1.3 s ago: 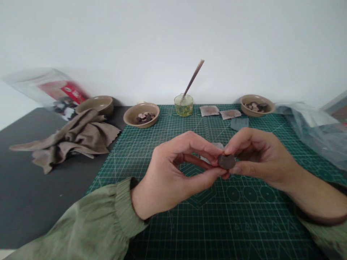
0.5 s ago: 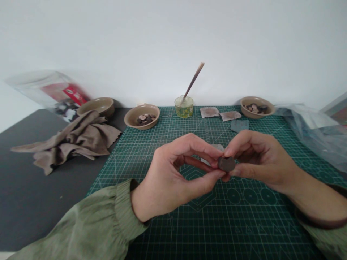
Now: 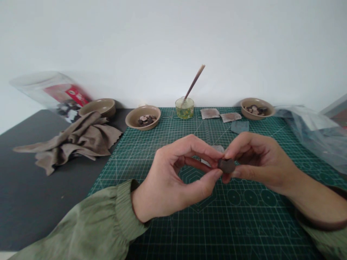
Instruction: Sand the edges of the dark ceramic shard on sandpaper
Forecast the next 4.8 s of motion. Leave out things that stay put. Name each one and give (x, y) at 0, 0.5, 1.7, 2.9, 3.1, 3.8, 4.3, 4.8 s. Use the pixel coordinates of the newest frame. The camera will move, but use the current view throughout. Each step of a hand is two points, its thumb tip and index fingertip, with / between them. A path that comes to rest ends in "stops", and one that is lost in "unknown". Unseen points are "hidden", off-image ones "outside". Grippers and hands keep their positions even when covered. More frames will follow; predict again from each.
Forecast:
dark round ceramic shard: (227, 166) (227, 166) (229, 169) (229, 169) (229, 169) (218, 149) (216, 152) (215, 153)
left hand: (221, 179)/(224, 161) (221, 179)/(224, 161) (224, 181)/(226, 164) (226, 183)/(222, 165) (225, 183)/(221, 165) (215, 165)/(215, 146) (210, 168)/(213, 152) (210, 165)/(212, 150)
right hand: (229, 178)/(229, 158) (230, 179)/(230, 159) (231, 182)/(231, 161) (231, 181)/(231, 161) (232, 182)/(231, 161) (219, 160)/(220, 148) (216, 157)/(215, 152) (215, 157)/(215, 152)

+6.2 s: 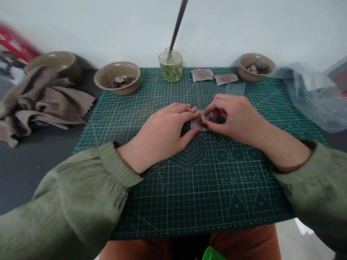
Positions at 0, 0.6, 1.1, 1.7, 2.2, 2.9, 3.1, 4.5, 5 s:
dark round ceramic shard: (205, 118) (208, 119) (200, 125) (206, 106) (205, 108) (212, 113) (213, 112) (188, 104) (179, 88)
pale stained sandpaper square: (200, 121) (200, 121) (200, 121) (200, 121) (200, 121) (200, 121) (200, 121) (200, 119) (214, 88)
left hand: (197, 130)/(199, 116) (196, 130)/(198, 115) (196, 129)/(199, 115) (208, 124)/(207, 101) (207, 118)/(207, 106) (212, 129)/(212, 106) (211, 124)/(211, 108) (191, 110)/(189, 103) (180, 94)/(179, 89)
right hand: (203, 123)/(204, 120) (204, 123)/(205, 120) (203, 124)/(204, 123) (206, 114)/(209, 107) (208, 125)/(210, 98) (211, 129)/(217, 104) (211, 129)/(218, 105) (206, 129)/(204, 104) (217, 99)/(213, 76)

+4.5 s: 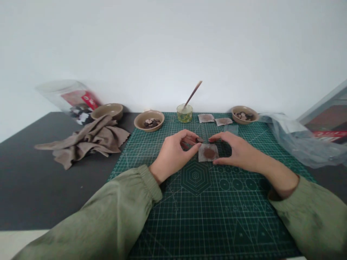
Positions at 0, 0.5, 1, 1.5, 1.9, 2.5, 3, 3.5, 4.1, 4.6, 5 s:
dark round ceramic shard: (200, 141) (194, 131) (197, 135) (197, 133) (200, 140) (203, 142) (202, 142) (199, 135) (205, 144) (209, 150) (213, 150)
pale stained sandpaper square: (208, 152) (217, 131) (205, 117) (205, 117) (205, 117) (205, 117) hidden hidden hidden hidden hidden
brown stained sandpaper strip: (223, 121) (223, 121) (224, 120) (223, 115) (240, 165) (240, 165) (241, 165) (214, 164) (211, 157) stops
blue-grey sandpaper piece: (231, 129) (231, 129) (231, 129) (231, 129) (231, 129) (224, 113) (208, 116) stops
left hand: (202, 145)/(200, 140) (194, 135)/(194, 131) (197, 138)/(197, 134) (197, 138)/(198, 133) (201, 145)/(201, 141) (202, 147)/(203, 143) (202, 147)/(203, 143) (199, 140)/(199, 135) (203, 149)/(205, 144) (206, 155)/(207, 145) (211, 156)/(209, 149)
right hand: (213, 160)/(211, 140) (220, 136)/(216, 121) (221, 123)/(224, 117) (228, 119)/(224, 116) (248, 129)/(241, 127) (223, 114)/(232, 111) (235, 155)/(237, 140) (236, 154)/(225, 156) (219, 153)/(218, 144) (211, 156)/(210, 149) (213, 155)/(213, 148)

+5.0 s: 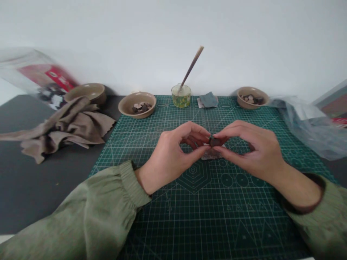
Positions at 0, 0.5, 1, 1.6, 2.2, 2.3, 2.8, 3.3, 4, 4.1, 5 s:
dark round ceramic shard: (215, 142) (221, 149) (223, 153) (225, 136) (215, 148) (214, 148) (214, 146) (213, 147) (212, 146) (211, 148) (216, 144)
left hand: (212, 148)/(211, 140) (214, 158)/(215, 147) (218, 160)/(219, 150) (213, 157)/(216, 144) (208, 156)/(211, 151) (207, 155)/(211, 151) (208, 156)/(209, 152) stops
right hand: (215, 148)/(215, 139) (224, 158)/(225, 145) (226, 161)/(226, 146) (226, 147)/(229, 136) (217, 150)/(216, 146) stops

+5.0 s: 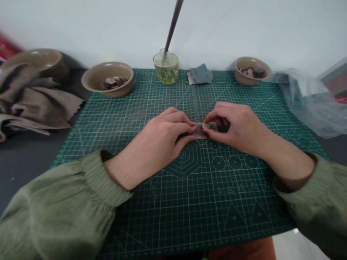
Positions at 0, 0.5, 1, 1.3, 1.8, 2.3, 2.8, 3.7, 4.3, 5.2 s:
dark round ceramic shard: (205, 126) (202, 133) (202, 126) (205, 128) (202, 135) (200, 127) (207, 127) (206, 132) (203, 133) (207, 117)
left hand: (195, 138)/(197, 136) (194, 137)/(197, 136) (193, 137)/(196, 135) (193, 137)/(194, 137) (192, 137)/(192, 138) (192, 137)/(190, 138) (192, 137)/(190, 140) (192, 137)/(191, 140) (191, 137)/(190, 140) (203, 136)/(202, 116)
right hand: (204, 131)/(205, 130) (204, 133)/(204, 131) (203, 131)/(204, 130) (204, 133)/(204, 131) (204, 134)/(203, 133) (203, 132)/(204, 130) (203, 132)/(204, 129) (203, 134)/(203, 132) (204, 134)/(204, 132) (207, 126)/(211, 118)

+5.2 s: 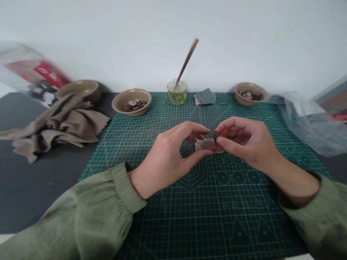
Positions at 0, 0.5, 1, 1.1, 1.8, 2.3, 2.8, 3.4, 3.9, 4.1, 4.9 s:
dark round ceramic shard: (214, 135) (215, 144) (218, 148) (219, 148) (212, 139) (215, 142) (216, 140) (216, 143) (216, 143) (214, 143) (210, 139)
left hand: (211, 151)/(210, 135) (211, 150)/(211, 143) (212, 156)/(215, 143) (213, 157)/(215, 143) (211, 146)/(208, 137) (212, 150)/(210, 140) (213, 150)/(213, 137) (216, 153)/(212, 140) (218, 155)/(212, 140) (216, 150)/(210, 138) (206, 148)/(205, 141)
right hand: (214, 143)/(217, 136) (217, 156)/(219, 137) (217, 160)/(220, 142) (218, 160)/(220, 142) (218, 145)/(216, 130) (217, 152)/(216, 139) (217, 150)/(217, 137) (217, 152)/(217, 140) (217, 152)/(218, 140) (216, 152)/(216, 140) (211, 142)/(212, 139)

